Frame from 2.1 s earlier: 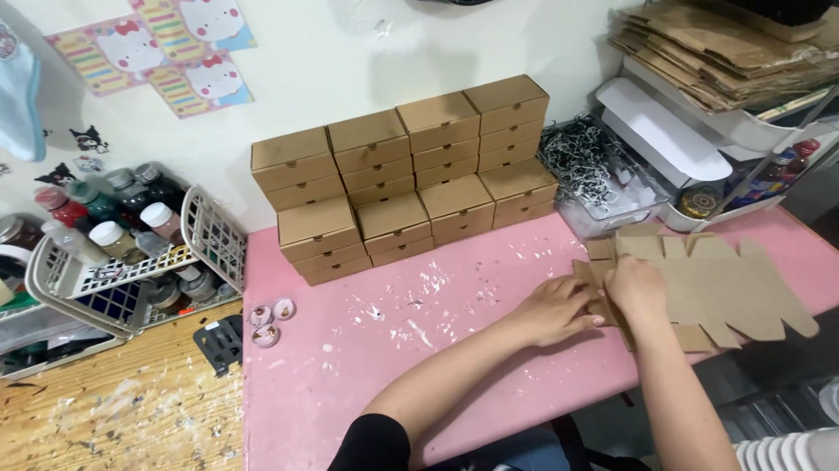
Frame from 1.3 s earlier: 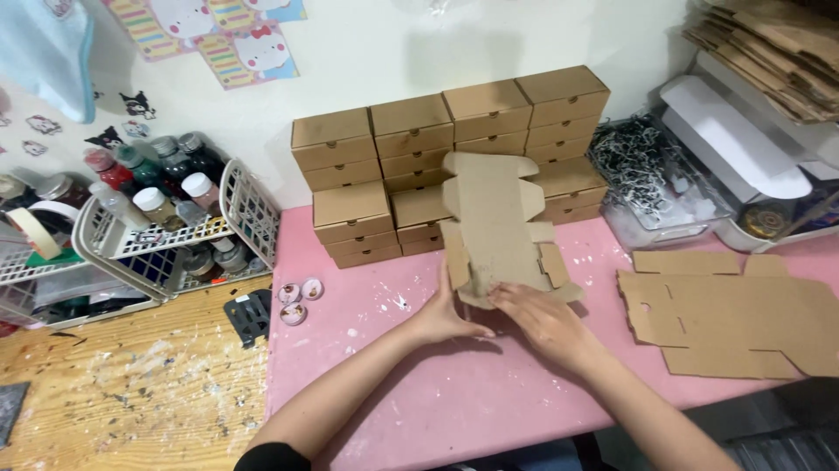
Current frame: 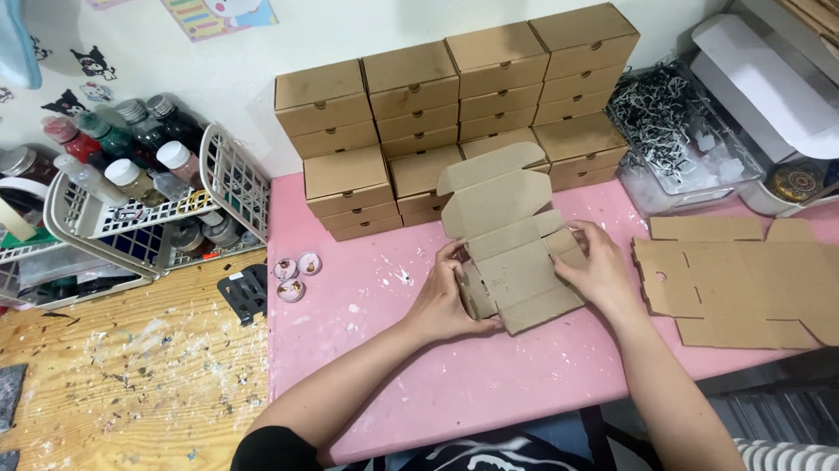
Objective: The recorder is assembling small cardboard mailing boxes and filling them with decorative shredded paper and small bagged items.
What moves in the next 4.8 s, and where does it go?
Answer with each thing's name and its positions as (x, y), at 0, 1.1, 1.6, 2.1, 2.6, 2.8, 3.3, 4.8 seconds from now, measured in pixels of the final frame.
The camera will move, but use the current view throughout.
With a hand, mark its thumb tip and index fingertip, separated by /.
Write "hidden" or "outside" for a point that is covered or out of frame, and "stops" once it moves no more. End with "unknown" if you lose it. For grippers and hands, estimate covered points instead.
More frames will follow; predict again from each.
brown cardboard mailing box: (511, 249) (525, 260) (506, 241) (503, 231) (501, 232) (505, 233) (508, 235) (487, 264)
left hand: (500, 327)/(458, 271) (491, 339)/(460, 271) (468, 287)/(432, 252) (459, 281)/(422, 253) (476, 296)/(429, 235) (477, 299)/(433, 240) (485, 309)/(445, 246) (459, 268)/(435, 230)
right hand: (552, 259)/(569, 224) (592, 246)/(572, 222) (573, 252)/(558, 223) (595, 277)/(557, 222) (557, 279)/(558, 223) (568, 258)/(568, 207) (577, 236)/(561, 212) (505, 258)/(510, 239)

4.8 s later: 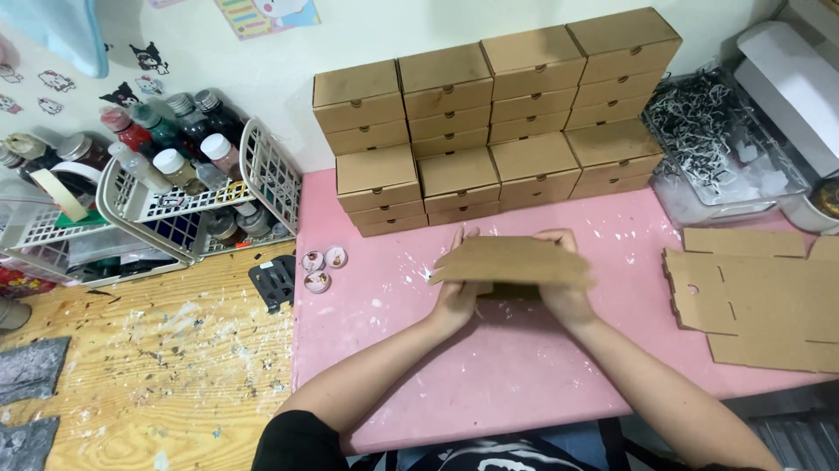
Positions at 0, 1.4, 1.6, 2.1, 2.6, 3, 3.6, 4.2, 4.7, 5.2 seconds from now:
brown cardboard mailing box: (511, 266) (512, 253) (519, 245) (521, 246) (522, 239) (532, 235) stops
clump of black and white shredded paper: hidden hidden hidden hidden (678, 153) (729, 151) (703, 159) (554, 222) (526, 253) (524, 268)
left hand: (483, 267)/(461, 228) (484, 260)/(455, 226) (495, 276)/(457, 228) (494, 283)/(486, 246) (498, 284)/(498, 262) (653, 215)/(667, 171) (686, 161)/(704, 133) (539, 229)/(562, 210) (510, 262)/(518, 228) (512, 279)/(525, 236)
right hand: (531, 260)/(537, 242) (539, 237)/(552, 217) (547, 238)/(580, 209) (698, 172)/(744, 139) (677, 169)/(677, 154) (718, 164)/(731, 138) (687, 190)/(708, 146) (675, 171)/(689, 139) (556, 265)/(548, 257) (541, 275)/(538, 261)

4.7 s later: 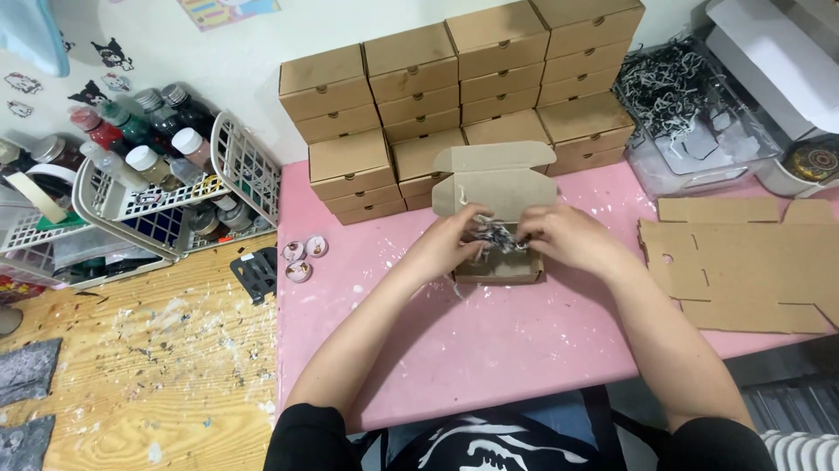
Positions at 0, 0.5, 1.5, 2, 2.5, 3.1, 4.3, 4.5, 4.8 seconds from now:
clump of black and white shredded paper: (497, 237) (495, 251) (494, 259) (496, 253) stops
left hand: (481, 246)/(489, 212) (485, 263)/(495, 220) (487, 272)/(484, 266) (491, 272)/(473, 268) (484, 271)/(457, 271) (504, 283)/(480, 272) (482, 270)/(483, 259) (482, 268)/(483, 259) (485, 260)/(484, 246)
right hand: (526, 246)/(519, 239) (512, 257)/(510, 244) (522, 272)/(510, 270) (527, 263)/(517, 256) (532, 264)/(531, 261) (532, 260)/(522, 262) (672, 173)/(684, 162) (665, 174)/(677, 160) (663, 157)/(675, 131)

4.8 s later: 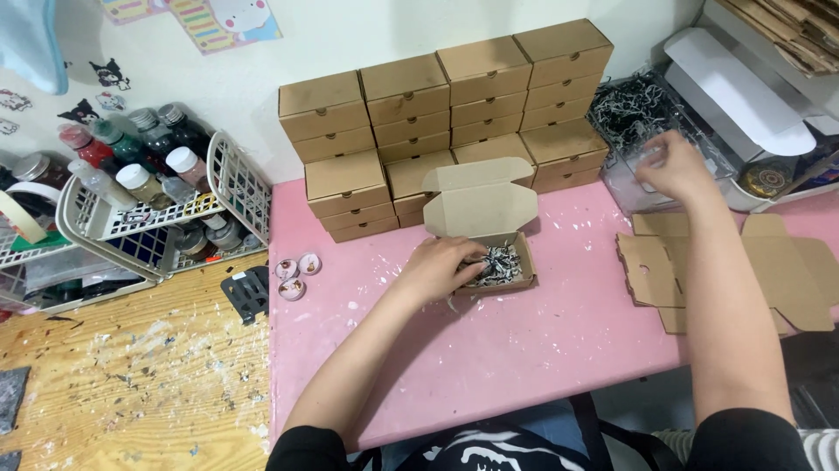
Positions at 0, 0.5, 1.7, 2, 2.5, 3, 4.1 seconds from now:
small clear plastic bag: (648, 160) (497, 209) (465, 242) (465, 244) (468, 250) (461, 244) (423, 251)
small round pink tealight candle: (309, 263) (309, 263) (372, 262) (406, 261) hidden hidden hidden
left hand: (480, 270)/(479, 257) (474, 227)/(469, 193) (350, 260)/(363, 254) (383, 249)/(392, 239) (452, 237)/(453, 221) (448, 238)/(446, 216) (422, 228)/(416, 219)
right hand: (640, 174)/(648, 151) (534, 199)/(534, 187) (475, 236)/(476, 226) (472, 246)/(473, 225) (478, 241)/(476, 214) (474, 251)/(474, 232) (462, 267)/(461, 243)

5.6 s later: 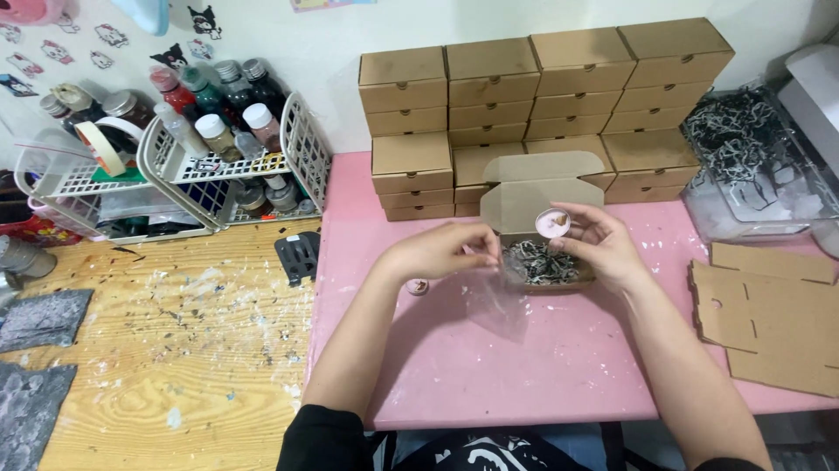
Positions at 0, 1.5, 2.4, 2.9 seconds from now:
small clear plastic bag: (497, 298) (534, 262) (543, 219) (528, 250)
small round pink tealight candle: (553, 222) (533, 271) (562, 229) (536, 257)
left hand: (491, 262)/(492, 255) (525, 252)/(523, 248) (508, 233)/(505, 206) (496, 236)/(479, 211)
right hand: (557, 242)/(554, 204) (553, 256)/(543, 223) (576, 224)/(587, 190) (545, 249)/(549, 225)

